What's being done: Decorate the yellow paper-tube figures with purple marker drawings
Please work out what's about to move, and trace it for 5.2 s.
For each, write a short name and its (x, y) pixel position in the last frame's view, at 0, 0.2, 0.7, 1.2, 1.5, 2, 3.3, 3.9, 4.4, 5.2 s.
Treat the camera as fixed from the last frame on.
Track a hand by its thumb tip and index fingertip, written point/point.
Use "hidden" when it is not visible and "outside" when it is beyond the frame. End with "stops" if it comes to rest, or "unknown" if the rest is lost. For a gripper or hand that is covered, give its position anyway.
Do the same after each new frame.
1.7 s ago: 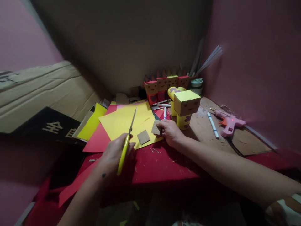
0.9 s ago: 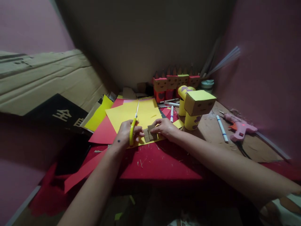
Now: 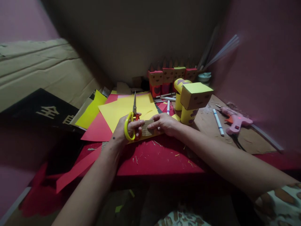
yellow-handled scissors: (133, 116) (136, 116) (133, 118) (135, 118) (135, 117) (135, 118) (134, 117) (137, 127) (139, 136) (141, 133)
small brown cardboard square: (149, 126) (149, 126) (147, 123) (147, 123) (148, 123) (147, 124) (147, 122) (153, 109) (155, 106) (155, 107)
right hand: (145, 128)/(151, 124) (145, 128)/(153, 123) (146, 124)/(147, 123) (146, 121)/(148, 125) (146, 121)/(148, 125) (146, 122)/(152, 125) (147, 126)/(150, 127) (152, 108)/(151, 107) (153, 106)/(153, 104) (153, 105)/(153, 104)

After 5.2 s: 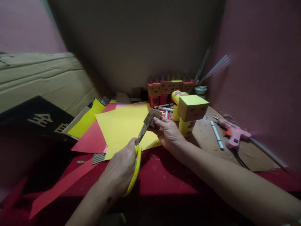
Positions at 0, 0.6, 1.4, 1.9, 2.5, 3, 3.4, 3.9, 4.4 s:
yellow-handled scissors: (137, 144) (138, 144) (139, 142) (141, 139) (118, 184) (98, 158) (117, 130) (112, 129) (117, 129)
small brown cardboard square: (153, 117) (155, 117) (154, 120) (152, 122) (133, 153) (130, 159) (136, 138) stops
left hand: (136, 151)/(139, 151) (130, 156)/(136, 152) (131, 152)/(133, 150) (136, 149)/(137, 149) (115, 194)/(120, 186) (125, 164)/(115, 147) (137, 136)/(128, 124) (134, 134)/(122, 123) (136, 137)/(127, 124)
right hand: (150, 116)/(151, 115) (152, 117)/(152, 115) (150, 120)/(150, 117) (148, 123)/(149, 121) (130, 155)/(129, 154) (129, 166)/(132, 166) (137, 147)/(140, 146) (139, 138)/(142, 140) (139, 140)/(143, 142)

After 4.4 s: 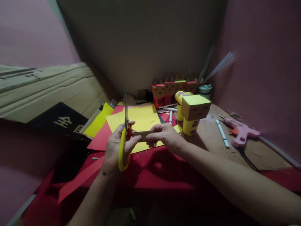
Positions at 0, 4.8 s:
yellow-handled scissors: (126, 128) (120, 147)
left hand: (142, 135)/(134, 123) (125, 154)/(119, 146)

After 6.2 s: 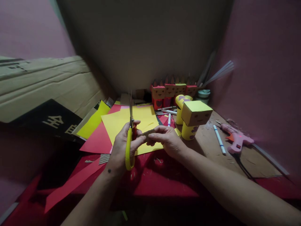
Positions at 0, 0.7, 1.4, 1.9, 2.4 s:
small brown cardboard square: (149, 133) (146, 133) (150, 136) (152, 128) (149, 139)
right hand: (147, 136)/(150, 136) (150, 131)/(153, 132) (150, 137)/(152, 138) (153, 128)/(155, 131) (150, 140)/(152, 140)

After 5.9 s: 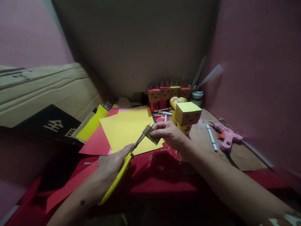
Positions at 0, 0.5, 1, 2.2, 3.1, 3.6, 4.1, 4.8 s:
yellow-handled scissors: hidden hidden hidden (117, 148) (130, 133) (135, 141) (139, 150) (139, 151)
small brown cardboard square: (153, 134) (153, 134) (153, 135) (148, 142) (145, 144) (150, 129) stops
right hand: (150, 135)/(153, 135) (149, 136)/(151, 136) (149, 136)/(151, 137) (145, 143)/(148, 143) (142, 148)/(146, 149) (147, 130)/(149, 130) (148, 128)/(147, 126) (148, 129)/(148, 128)

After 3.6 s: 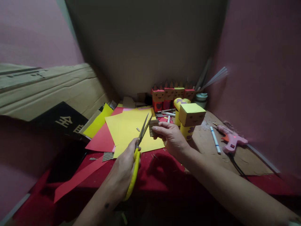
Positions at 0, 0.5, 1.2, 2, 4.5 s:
yellow-handled scissors: (139, 140) (143, 148) (142, 150) (139, 151) hidden
small brown cardboard square: (154, 127) (154, 127) (155, 128) (154, 131) (157, 142)
right hand: (151, 128)/(152, 129) (152, 126)/(151, 125) (152, 128)/(152, 127) (151, 131)/(150, 132) (157, 143)/(155, 140)

